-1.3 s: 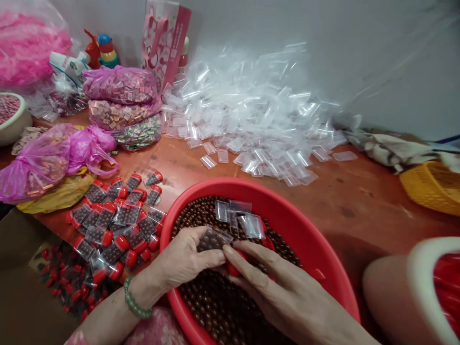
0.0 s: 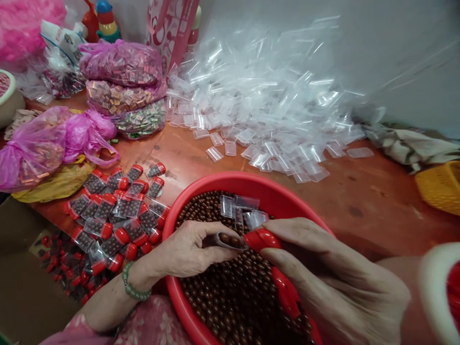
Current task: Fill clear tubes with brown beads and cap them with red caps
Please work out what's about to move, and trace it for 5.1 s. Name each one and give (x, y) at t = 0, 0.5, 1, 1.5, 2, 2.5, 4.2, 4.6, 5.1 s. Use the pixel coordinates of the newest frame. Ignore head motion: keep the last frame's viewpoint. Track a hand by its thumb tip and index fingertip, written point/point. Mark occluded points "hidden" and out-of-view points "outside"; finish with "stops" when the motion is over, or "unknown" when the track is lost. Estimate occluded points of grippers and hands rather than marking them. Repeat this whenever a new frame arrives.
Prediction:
clear plastic tube: (224, 241) (220, 238) (220, 232) (217, 229) (212, 228) (209, 227) hidden hidden hidden
red cap: (262, 240) (236, 232) (249, 224) (225, 219) (220, 217) (214, 218) hidden hidden hidden
clear plastic tube: hidden hidden hidden hidden hidden hidden (256, 214) (255, 219) (213, 237)
left hand: (242, 255)/(251, 254) (234, 253)/(242, 252) (236, 250)/(244, 245) (230, 246)/(237, 244) (231, 242)/(231, 242) (241, 235)/(241, 238) (104, 213)/(106, 192) (198, 224)/(207, 216) (207, 227)/(213, 223)
right hand: (262, 246)/(267, 232) (242, 240)/(231, 225) (253, 230)/(251, 216) (229, 226)/(230, 220) (205, 245)/(218, 208) (202, 239)/(211, 205) (251, 217)/(265, 220) (250, 228)/(251, 217) (207, 245)/(205, 240)

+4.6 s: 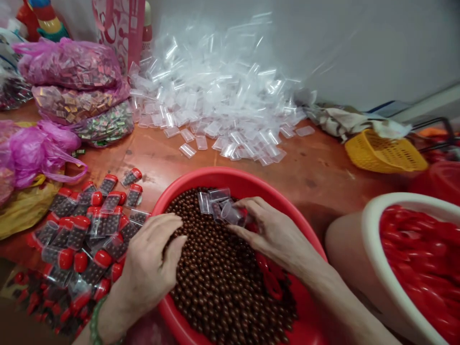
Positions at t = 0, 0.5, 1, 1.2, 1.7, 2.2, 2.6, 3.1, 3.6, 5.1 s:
clear plastic tube: (233, 214) (198, 240) (210, 262) (216, 274) (209, 269) (211, 273) (208, 267) (212, 272) (210, 255) (195, 257)
left hand: (178, 236)/(185, 226) (188, 235)/(194, 229) (205, 290)/(209, 266) (201, 275)/(203, 274) (211, 281)/(217, 276) (215, 282)/(220, 275) (216, 279)/(224, 274) (220, 281)/(228, 278) (221, 264)/(226, 259) (226, 268)/(211, 255)
right hand: (230, 223)/(230, 212) (194, 249)/(192, 244) (200, 262)/(205, 266) (201, 262)/(209, 272) (214, 270)/(204, 261) (227, 286)/(218, 277) (224, 285)/(234, 291) (291, 236)/(280, 234) (257, 229)/(260, 229) (229, 278)/(225, 272)

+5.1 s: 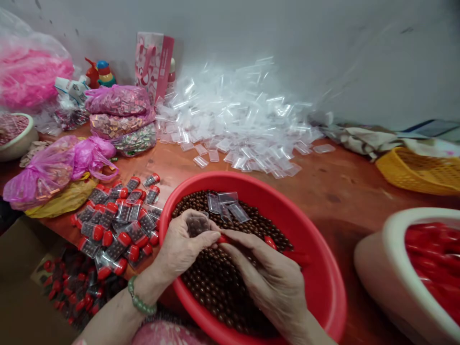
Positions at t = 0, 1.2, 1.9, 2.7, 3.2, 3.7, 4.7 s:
clear plastic tube: (199, 226) (213, 234) (214, 240) (208, 228) (209, 230) (206, 232) (183, 231)
red cap: (222, 240) (217, 220) (216, 228) (211, 219) (212, 218) (210, 214) (188, 216)
left hand: (222, 234)/(212, 226) (231, 245)/(238, 230) (227, 251)/(235, 241) (238, 235)/(237, 236) (233, 235)/(238, 241) (203, 200)/(223, 228) (181, 203)/(194, 229)
right hand: (226, 245)/(221, 235) (224, 227)/(218, 219) (222, 234)/(214, 231) (208, 241)/(203, 207) (205, 242)/(203, 208) (195, 238)/(201, 201) (207, 235)/(202, 204)

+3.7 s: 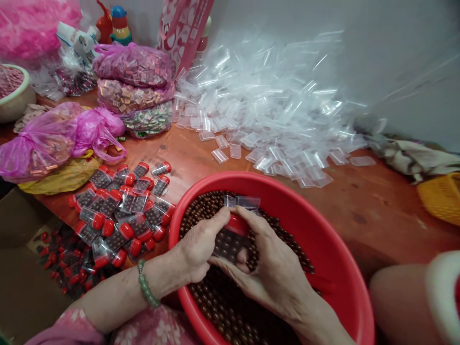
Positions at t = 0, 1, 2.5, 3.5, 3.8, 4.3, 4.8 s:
clear plastic tube: (229, 245) (202, 241) hidden hidden hidden hidden hidden
red cap: (236, 224) (210, 224) hidden hidden hidden hidden hidden
clear plastic tube: (248, 202) (248, 202) (212, 229) (235, 238) (235, 243) (230, 232) (226, 236)
left hand: (228, 204)/(250, 243) (203, 206)/(215, 239) (194, 224)/(213, 210) (237, 255)/(240, 213) (245, 255)/(259, 238) (238, 246)/(244, 231) (239, 251)/(242, 244)
right hand: (213, 249)/(231, 208) (226, 245)/(228, 210) (224, 235)/(211, 234) (244, 267)/(218, 234) (245, 266)/(225, 232) (245, 247)/(246, 241) (264, 251)/(260, 240)

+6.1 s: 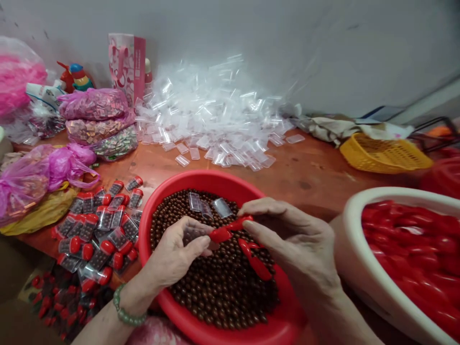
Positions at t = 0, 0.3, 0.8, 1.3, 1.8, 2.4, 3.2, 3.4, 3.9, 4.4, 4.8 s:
clear plastic tube: (198, 235) (191, 228) (187, 231) (192, 233) (194, 240) (196, 244) (187, 243) (185, 248) (194, 253) hidden hidden
red cap: (231, 228) (225, 237) (203, 231) (218, 223) (195, 228) (198, 231) (187, 231) (185, 225) (194, 236) hidden hidden
left hand: (218, 237)/(210, 233) (213, 232)/(202, 226) (206, 233)/(202, 226) (204, 240)/(208, 229) (218, 249)/(214, 250) (212, 254)/(206, 254) (209, 244)/(210, 251) (195, 224)/(207, 239) unknown
right hand: (242, 220)/(246, 215) (243, 239)/(246, 235) (215, 241)/(197, 225) (220, 232)/(209, 214) (205, 233)/(187, 221) (205, 236)/(190, 223) (183, 252)/(185, 224) (181, 252)/(182, 218) (192, 258)/(186, 220) (231, 226)/(223, 213) (241, 228)/(239, 227)

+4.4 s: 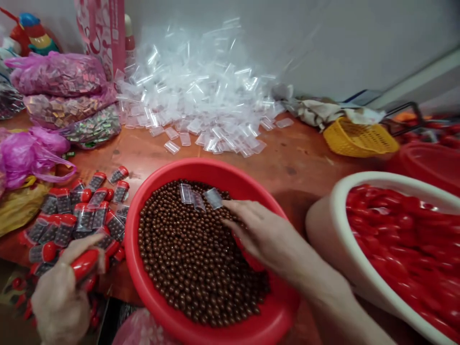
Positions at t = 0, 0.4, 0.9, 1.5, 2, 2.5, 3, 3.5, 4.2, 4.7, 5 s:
clear plastic tube: (213, 198) (213, 198) (214, 199) (211, 223) (204, 234) (193, 249) (198, 255) (185, 253) (184, 242) (184, 249) (188, 239)
right hand: (224, 222)/(215, 208) (233, 220)/(230, 218) (211, 200)/(209, 198) (211, 229)/(205, 222) (220, 228)/(211, 236) (195, 271)/(181, 248) (202, 277)/(185, 252) (194, 274)/(199, 253) (191, 262)/(213, 259) (242, 230)/(239, 230) (231, 229)/(226, 227)

